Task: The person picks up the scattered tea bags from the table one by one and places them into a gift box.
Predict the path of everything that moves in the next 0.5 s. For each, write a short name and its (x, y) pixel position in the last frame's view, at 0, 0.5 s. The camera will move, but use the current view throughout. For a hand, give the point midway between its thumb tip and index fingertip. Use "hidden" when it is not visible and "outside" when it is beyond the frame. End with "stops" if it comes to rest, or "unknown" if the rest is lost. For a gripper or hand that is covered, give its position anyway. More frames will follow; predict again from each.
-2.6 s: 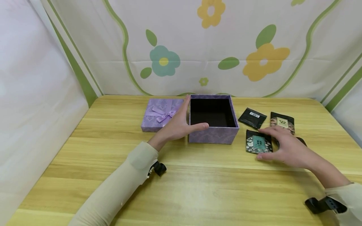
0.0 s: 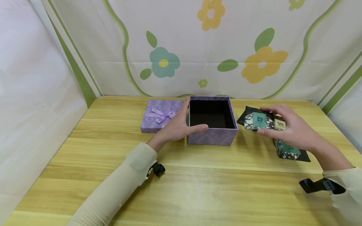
black patterned tea bag with teal label: (259, 120) (250, 111)
right hand: (262, 120) (252, 111)

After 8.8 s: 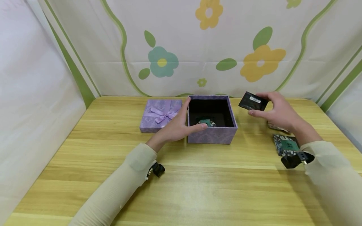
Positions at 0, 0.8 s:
black tea bag with barcode: (253, 102) (237, 97)
right hand: (254, 102) (237, 97)

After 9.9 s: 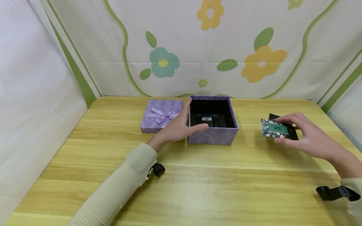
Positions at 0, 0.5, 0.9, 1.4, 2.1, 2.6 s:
black patterned tea bag with green label: (278, 129) (264, 119) (250, 111) (226, 106) (213, 114) (210, 121)
right hand: (278, 131) (262, 121) (248, 112) (224, 108) (213, 114) (215, 111)

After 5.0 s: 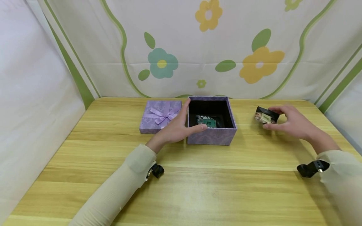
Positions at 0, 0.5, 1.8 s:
black tea bag with yellow label: (266, 117) (252, 110) (212, 110)
right hand: (268, 117) (254, 111) (214, 110)

